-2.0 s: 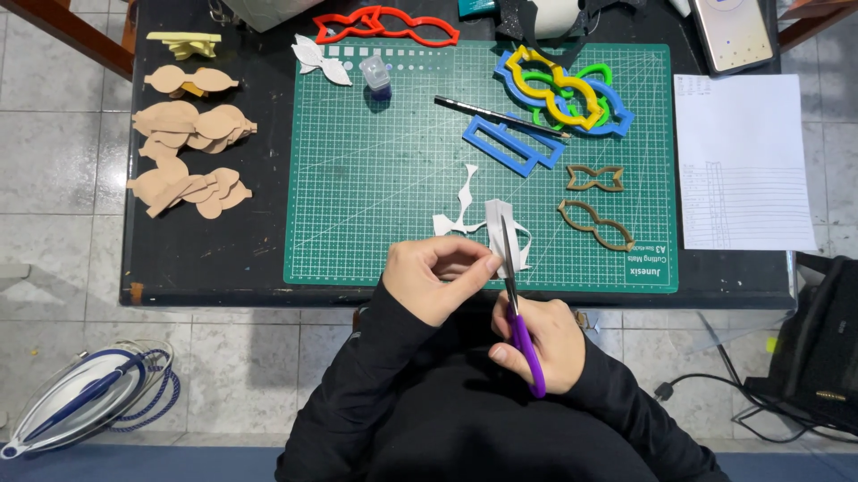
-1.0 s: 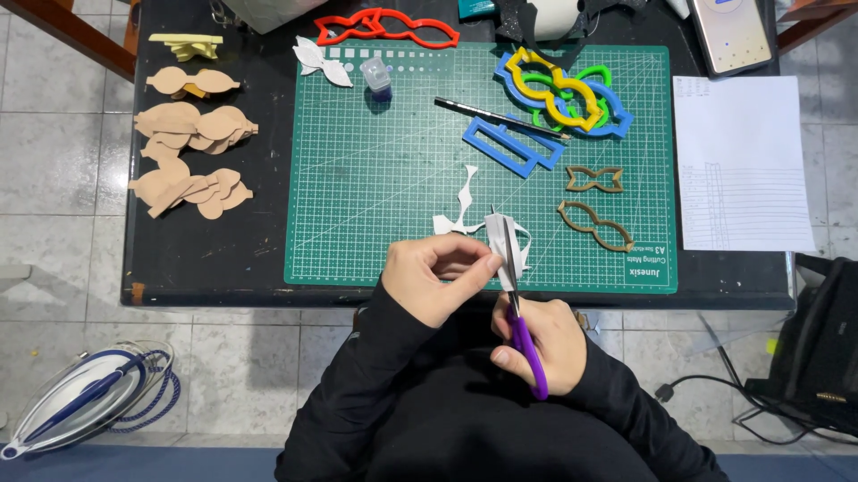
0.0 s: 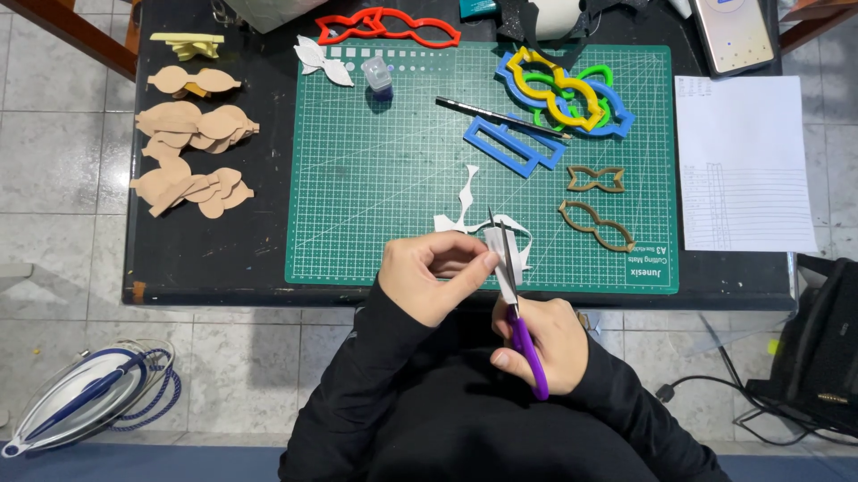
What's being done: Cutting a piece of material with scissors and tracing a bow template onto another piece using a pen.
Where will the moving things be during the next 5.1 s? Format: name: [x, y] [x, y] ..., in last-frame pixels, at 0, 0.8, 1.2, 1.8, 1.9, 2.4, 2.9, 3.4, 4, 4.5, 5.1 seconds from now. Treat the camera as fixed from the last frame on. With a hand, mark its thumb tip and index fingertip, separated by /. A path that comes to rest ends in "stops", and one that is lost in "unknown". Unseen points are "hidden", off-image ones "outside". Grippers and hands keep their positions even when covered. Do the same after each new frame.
purple-handled scissors: [515, 308] [511, 307] [513, 308] [509, 304] [511, 304] [510, 300] [504, 275] [556, 279] [585, 272] [593, 271] [561, 257]
white fabric strip: [500, 254] [495, 256] [501, 265] [497, 265] [501, 268] [498, 270] [483, 253] [307, 53] [332, 58] stops
white fabric strip: hidden hidden hidden hidden hidden hidden [499, 241] [499, 241] [499, 241] [505, 246] [508, 263]
left hand: [497, 257]/[491, 258] [486, 248]/[483, 249] [492, 257]/[490, 257] [488, 250]/[483, 251] [491, 254]/[488, 255] [487, 257]/[485, 256] [474, 226]/[473, 221] [291, 44]/[293, 44] [463, 194]/[460, 188] [481, 251]/[473, 244] [496, 263]/[503, 249]
right hand: [494, 355]/[507, 339] [488, 354]/[508, 344] [493, 356]/[507, 340] [488, 352]/[512, 344] [490, 354]/[506, 341] [483, 349]/[506, 336] [478, 312]/[500, 314] [525, 317]/[542, 325] [550, 307]/[558, 313] [550, 307]/[561, 310] [518, 275]/[525, 271]

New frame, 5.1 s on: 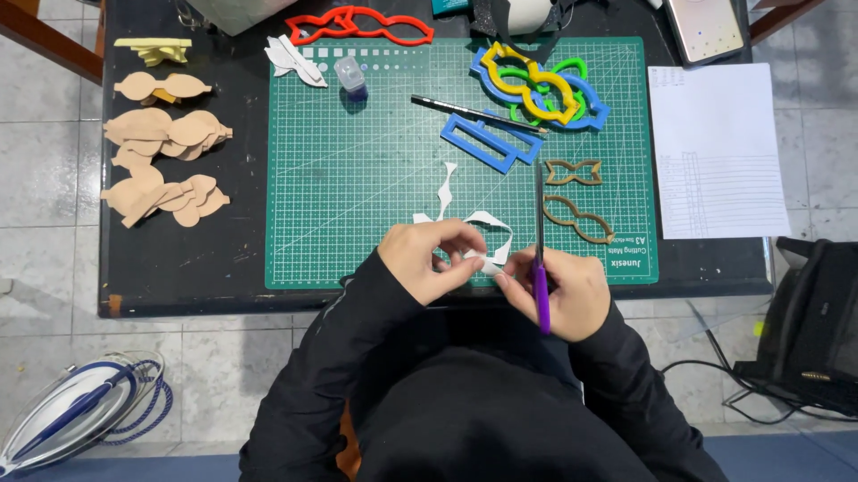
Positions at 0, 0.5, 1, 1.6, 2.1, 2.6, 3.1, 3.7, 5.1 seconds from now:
purple-handled scissors: [540, 254] [530, 252] [534, 249] [529, 249] [541, 248] [534, 285] [507, 305] [509, 308] [514, 314]
white fabric strip: [484, 264] [481, 251] [481, 248] [481, 251] [489, 247] [471, 225] [487, 230] [489, 234] [494, 252]
left hand: [475, 263]/[482, 249] [486, 269]/[483, 264] [487, 267]/[482, 261] [485, 269]/[480, 263] [486, 261]/[482, 254] [475, 252]/[472, 245] [490, 256]/[485, 257] [492, 260]/[488, 263] [496, 266]/[492, 266]
right hand: [498, 274]/[505, 270] [495, 269]/[501, 264] [494, 270]/[499, 262] [495, 266]/[500, 264] [499, 269]/[503, 265] [504, 327]/[514, 314] [487, 353]/[499, 336] [489, 351]/[502, 341] [490, 359]/[510, 343]

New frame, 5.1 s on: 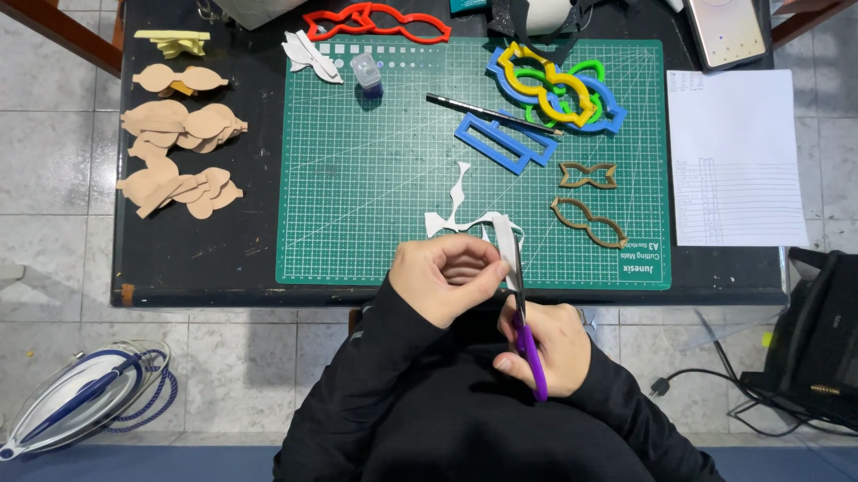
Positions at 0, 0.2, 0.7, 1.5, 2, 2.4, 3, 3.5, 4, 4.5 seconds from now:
purple-handled scissors: [521, 315] [522, 315] [520, 313] [519, 314] [515, 311] [518, 308] [517, 305] [518, 296] [567, 277] [618, 270]
white fabric strip: [507, 252] [507, 252] [506, 254] [507, 262] [501, 264] [509, 273] [508, 275] [511, 280] [357, 143] [310, 50]
left hand: [506, 266]/[502, 266] [506, 267]/[502, 269] [506, 264]/[498, 262] [502, 265]/[499, 265] [495, 250]/[492, 247] [503, 257]/[498, 258] [501, 256]/[498, 259] [501, 256]/[499, 251] [354, 136]/[342, 127] [296, 48]/[305, 49]
right hand: [497, 359]/[516, 344] [499, 358]/[518, 347] [496, 358]/[518, 347] [495, 356]/[517, 344] [492, 357]/[514, 346] [493, 355]/[510, 339] [490, 352]/[513, 344] [486, 336]/[508, 331] [536, 314]/[544, 323] [575, 301]/[591, 306]

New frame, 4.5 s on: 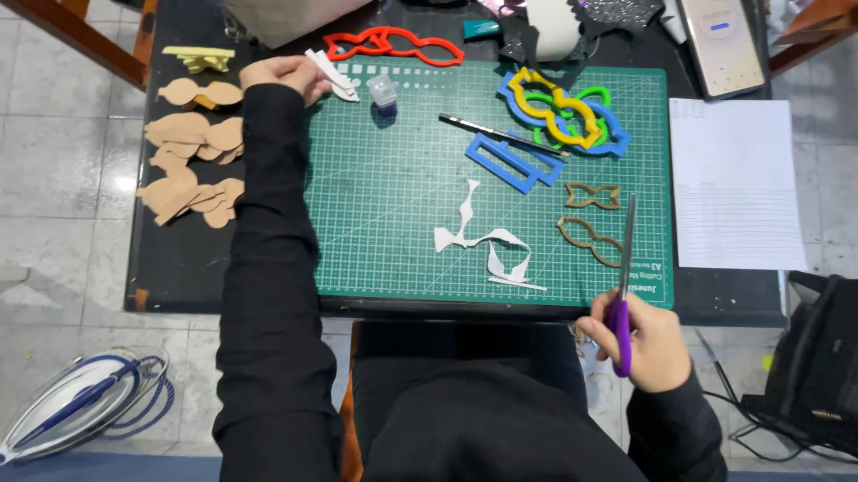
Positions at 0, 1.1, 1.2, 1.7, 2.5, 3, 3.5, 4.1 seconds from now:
purple-handled scissors: [623, 292] [639, 239] stops
white fabric offcut: [477, 241] [520, 243] [527, 238] [541, 287] hidden hidden hidden hidden
white bow cutout pile: [337, 82] [337, 82] [337, 82] [337, 82] [346, 86] [346, 90] [344, 96] [209, 229]
left hand: [317, 68]/[326, 69] [518, 309]/[508, 251] [521, 309]/[517, 264] [468, 287]/[464, 265] [332, 81]/[356, 70] [342, 91]/[336, 82] [341, 103]/[331, 104] [208, 229]/[214, 216]
right hand: [581, 321]/[596, 326] [506, 284]/[506, 229] [505, 280]/[502, 235] [540, 283]/[542, 276] [681, 390]/[676, 383] [663, 379]/[654, 364] [647, 366]/[640, 354] [600, 356]/[597, 352]

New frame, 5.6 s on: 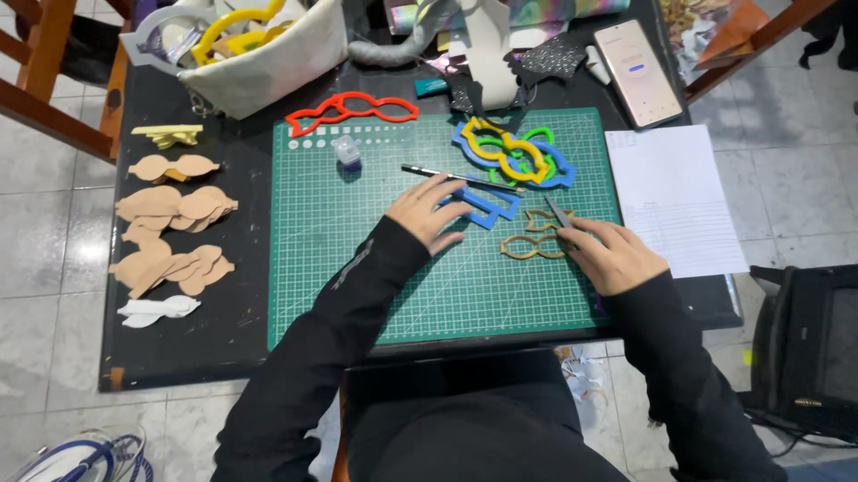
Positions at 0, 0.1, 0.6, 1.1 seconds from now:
purple-handled scissors: [571, 233] [569, 227] [580, 248] [590, 252]
brown rounded bow template: [536, 246] [534, 244] [521, 246] [526, 233]
small brown bow-tail template: [544, 221] [544, 217] [530, 216] [529, 210]
black glitter fabric scrap: [540, 63] [540, 63] [540, 63] [525, 96]
left hand: [464, 234]/[469, 207] [471, 229]/[476, 203] [498, 233]/[495, 209] [512, 253]/[519, 245]
right hand: [574, 250]/[565, 231] [573, 244]/[565, 226] [567, 233]/[557, 215] [544, 109]/[519, 85]

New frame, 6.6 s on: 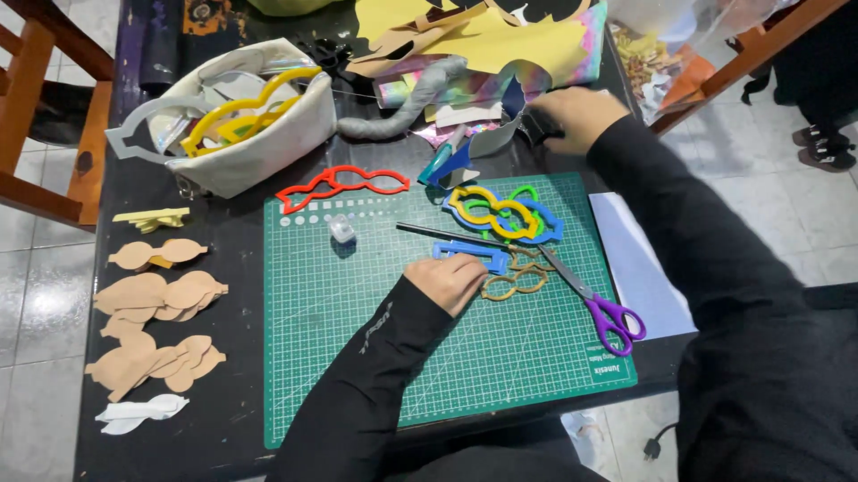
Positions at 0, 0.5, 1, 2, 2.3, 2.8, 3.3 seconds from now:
black glitter fabric scrap: [540, 126] [481, 81] [394, 15] [316, 77] [316, 77] hidden hidden
blue fabric with white backing: [489, 131] [489, 131] [489, 131] [487, 142] [540, 146] [515, 429] [462, 401]
left hand: [488, 275]/[482, 271] [486, 274]/[484, 268] [482, 273]/[479, 271] [453, 254]/[450, 247] [483, 258]/[415, 203] [407, 390]/[426, 368] [367, 386]/[352, 415]

